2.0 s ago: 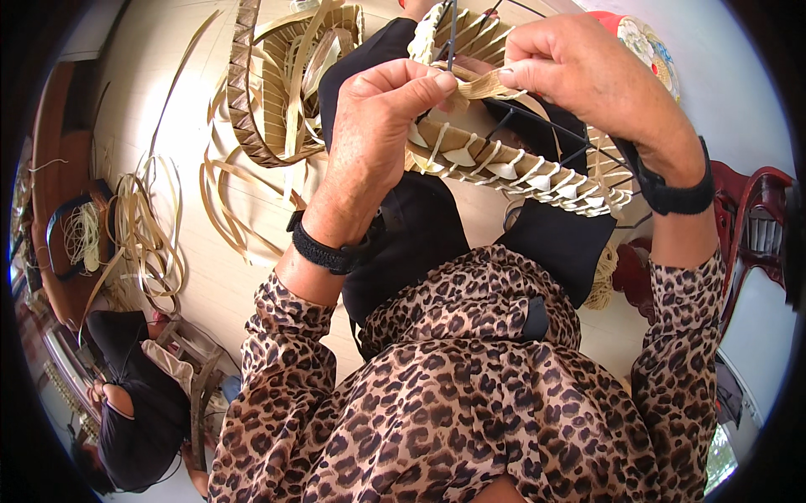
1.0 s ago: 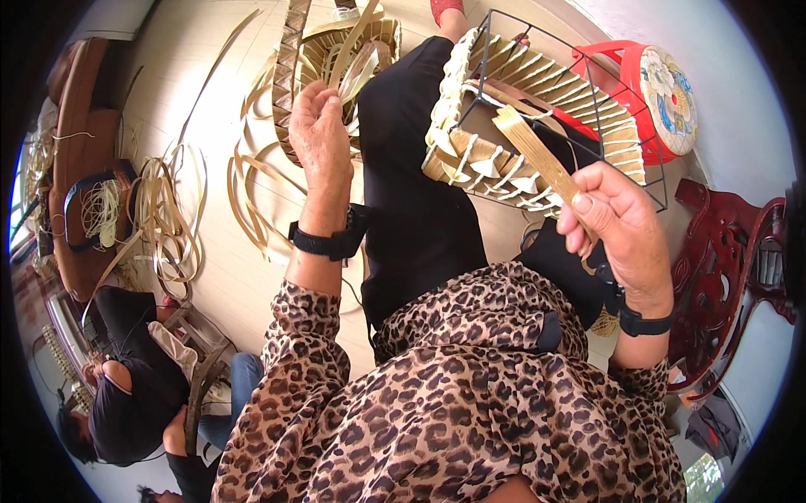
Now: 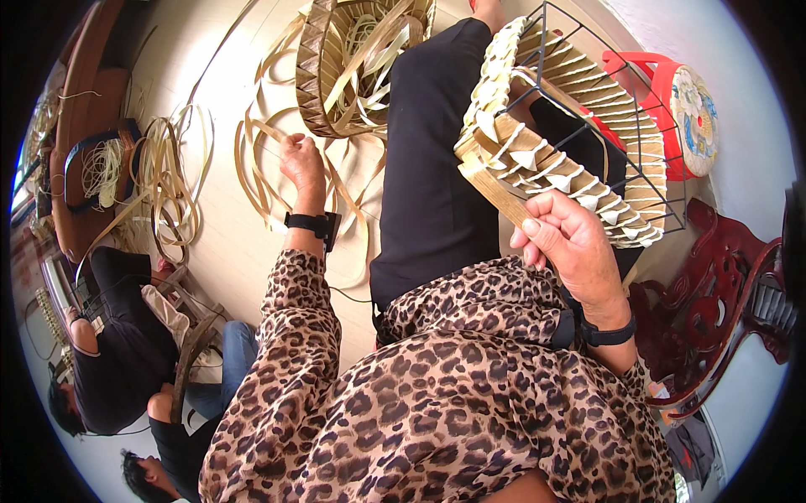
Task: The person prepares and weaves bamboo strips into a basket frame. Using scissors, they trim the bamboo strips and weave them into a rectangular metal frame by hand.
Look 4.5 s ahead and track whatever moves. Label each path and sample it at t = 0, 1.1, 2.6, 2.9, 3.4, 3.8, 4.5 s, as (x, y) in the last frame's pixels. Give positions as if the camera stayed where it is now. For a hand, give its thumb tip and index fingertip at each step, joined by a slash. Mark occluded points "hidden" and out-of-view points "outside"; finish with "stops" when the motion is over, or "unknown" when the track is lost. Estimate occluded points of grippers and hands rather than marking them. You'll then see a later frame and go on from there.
flat tan bamboo strip: (499, 195) (470, 191) (491, 206) (488, 206) (482, 205) stops
long tan bamboo strip with a wide end: (271, 131) (306, 179) (417, 150) (416, 153) (408, 155) (401, 152) (464, 163)
left hand: (315, 129)/(308, 125) (311, 152)/(322, 152) (469, 160)/(469, 170) (459, 159)/(470, 171) (440, 156)/(452, 167) (439, 160)/(449, 171) (432, 146)/(444, 162)
right hand: (538, 211)/(530, 214) (506, 206)/(503, 214) (524, 212)/(528, 218) (519, 213)/(520, 207) (521, 214)/(517, 201) (519, 219)/(509, 208) (527, 221)/(518, 227)

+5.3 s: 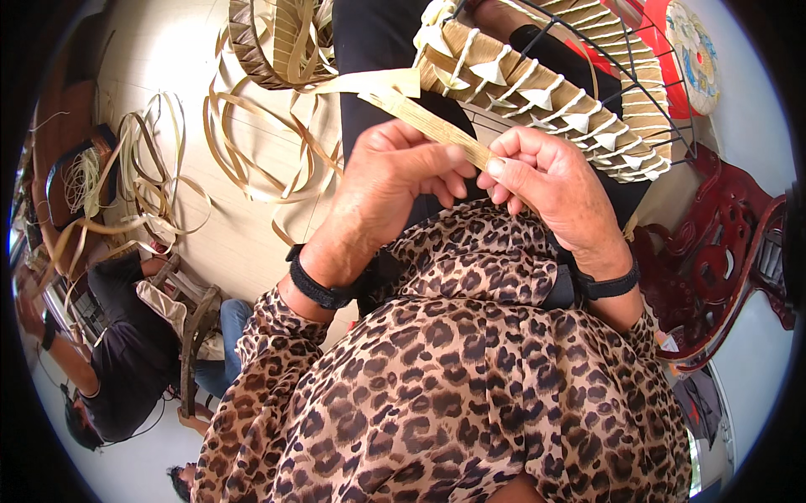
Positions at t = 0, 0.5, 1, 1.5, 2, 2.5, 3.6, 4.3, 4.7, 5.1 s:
rectangular wire basket frame with woven sides: (554, 75) (554, 75) (554, 75) (554, 75) (562, 60) (571, 58) (572, 64) stops
flat tan bamboo strip: (441, 131) (443, 129) (458, 92) (511, 78) (564, 57) (543, 83) (554, 97) (564, 98) (577, 96) (576, 100)
left hand: (461, 132)/(471, 135) (477, 142)/(486, 145) (414, 59)/(432, 64) (463, 54)/(478, 58) (455, 6)/outside (482, 25)/(486, 4) (495, 14)/(502, 6) (502, 10)/(517, 14) (509, 12)/(509, 3) (498, 7)/(499, 17)
right hand: (506, 149)/(497, 159) (500, 149)/(496, 158) (515, 123)/(524, 118) (560, 72)/(538, 60) (542, 30)/(564, 36) (524, 36)/(545, 47) (528, 42)/(543, 44) (529, 31)/(538, 14) (538, 31)/(545, 25) (540, 32)/(549, 29)

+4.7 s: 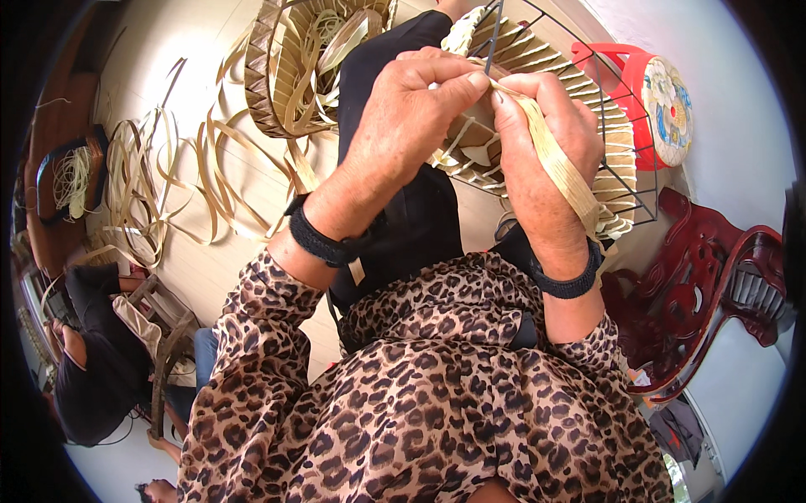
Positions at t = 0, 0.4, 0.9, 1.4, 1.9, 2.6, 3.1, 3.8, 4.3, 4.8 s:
rectangular wire basket frame with woven sides: (548, 123) (547, 125) (553, 128) (538, 122) (536, 125) (539, 129) (554, 140) (561, 141) (559, 142) (565, 152)
flat tan bamboo strip: (548, 151) (547, 155) (553, 169) (559, 118) (539, 89) (526, 92) (530, 92) (532, 92) (524, 97) (518, 113)
left hand: (491, 71)/(493, 61) (482, 66)/(482, 75) (498, 63)/(506, 85) (498, 68)/(500, 89) (497, 70)/(501, 85) (508, 62)/(500, 86) (519, 65)/(510, 91) (520, 92)/(518, 100) (510, 95)/(511, 95) (519, 110)/(520, 108)
right hand: (516, 90)/(522, 84) (517, 91)/(526, 88) (532, 111)/(542, 105) (579, 111)/(581, 114) (574, 70)/(573, 85) (565, 77)/(588, 98) (554, 85)/(561, 95) (556, 79)/(582, 99) (551, 98)/(558, 110) (532, 124)/(544, 127)

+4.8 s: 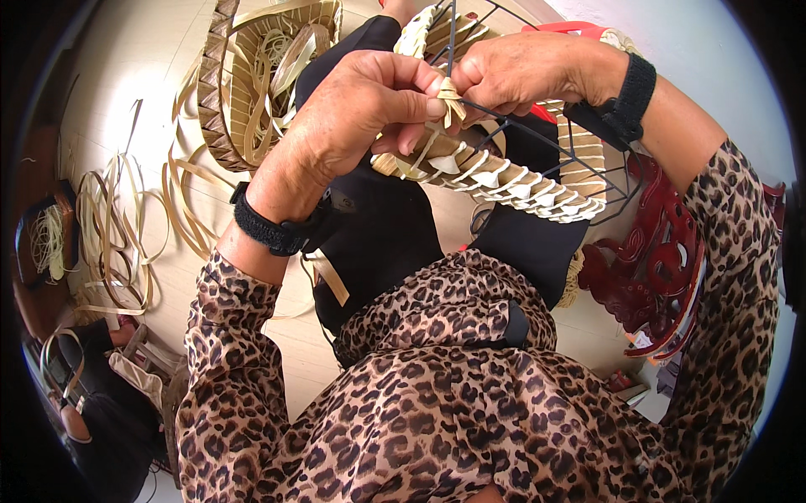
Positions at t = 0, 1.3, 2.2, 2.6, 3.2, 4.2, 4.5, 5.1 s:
rectangular wire basket frame with woven sides: (506, 126) (504, 118) (497, 110) (497, 109) (505, 114) (516, 114) (516, 112) (495, 109)
flat tan bamboo strip: (451, 98) (436, 99) (437, 96) (431, 75) (442, 79) (437, 120) (435, 119) (414, 117)
left hand: (450, 94)/(451, 92) (436, 96)/(433, 98) (442, 81)/(438, 85) (439, 80)/(435, 84) (451, 76)/(454, 89) (456, 66)/(456, 81) (454, 71)/(446, 78) (431, 73)/(436, 66)
right hand: (468, 105)/(481, 106) (451, 114)/(474, 111) (446, 63)/(476, 69) (462, 82)/(484, 88) (479, 83)/(486, 87) (449, 138)/(465, 145) (436, 138)/(445, 150) (417, 135)/(427, 147)

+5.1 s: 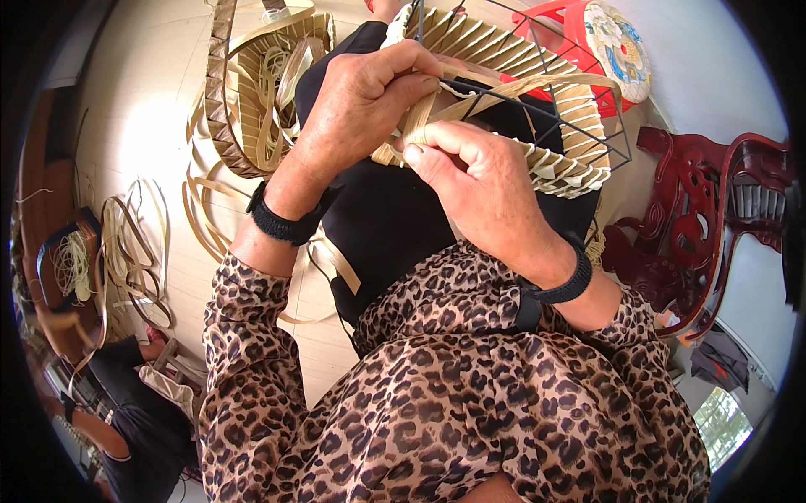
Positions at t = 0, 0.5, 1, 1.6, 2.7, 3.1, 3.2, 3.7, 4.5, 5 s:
rectangular wire basket frame with woven sides: (504, 101) (499, 100) (517, 95) (523, 96) (521, 92) (523, 94) (523, 94) (521, 96) (513, 98) (512, 106)
flat tan bamboo strip: (421, 118) (421, 118) (560, 74) (549, 66) (521, 81) (509, 92) (506, 92) (411, 95) (540, 6) (529, 34)
left hand: (433, 71)/(438, 62) (434, 67)/(438, 58) (417, 67)/(428, 62) (399, 77)/(409, 67) (411, 78)/(429, 65) (420, 85)/(441, 67) (421, 87)/(444, 67) (406, 99)/(451, 65) (432, 57)/(428, 48) (437, 61)/(437, 62)
right hand: (424, 137)/(437, 148) (452, 87)/(472, 67) (438, 80)/(448, 78) (434, 82)/(444, 76) (430, 141)/(445, 152) (423, 137)/(428, 151) (427, 132)/(427, 153) (449, 87)/(432, 124) (739, 153)/(733, 152) unknown

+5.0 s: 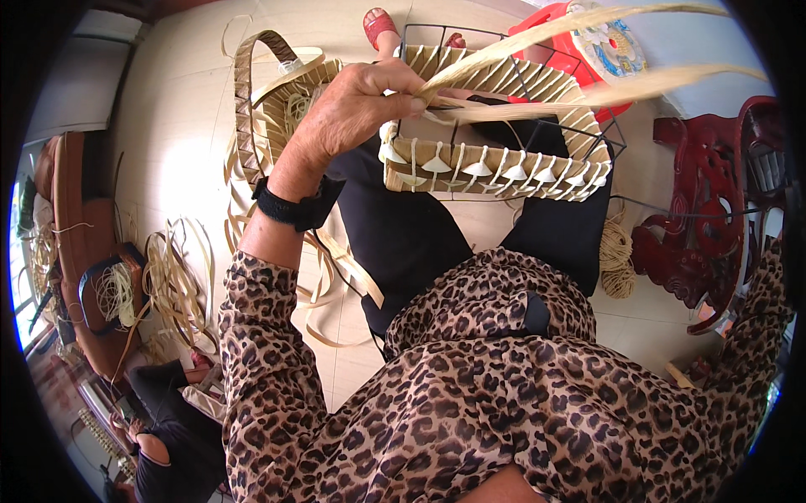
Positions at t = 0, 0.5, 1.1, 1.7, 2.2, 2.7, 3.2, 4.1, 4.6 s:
rectangular wire basket frame with woven sides: (497, 119) (498, 122) (489, 119) (493, 116) (486, 117) (469, 149) (477, 157) (479, 139) (486, 135)
flat tan bamboo strip: (497, 53) (475, 65) (448, 74) (451, 97) (450, 95) (475, 111) (458, 128) (450, 115) (455, 111)
long tan bamboo strip with a wide end: (363, 280) (363, 280) (363, 280) (363, 280) (363, 280) (363, 280) (362, 277) (419, 222) (431, 215)
left hand: (427, 93)/(428, 94) (438, 99)/(452, 68) (435, 102)/(447, 47) (424, 126)/(437, 44) (430, 106)/(435, 79) (450, 140)/(448, 132) (449, 146)/(449, 141) (432, 115)/(431, 104) (426, 115)/(424, 107)

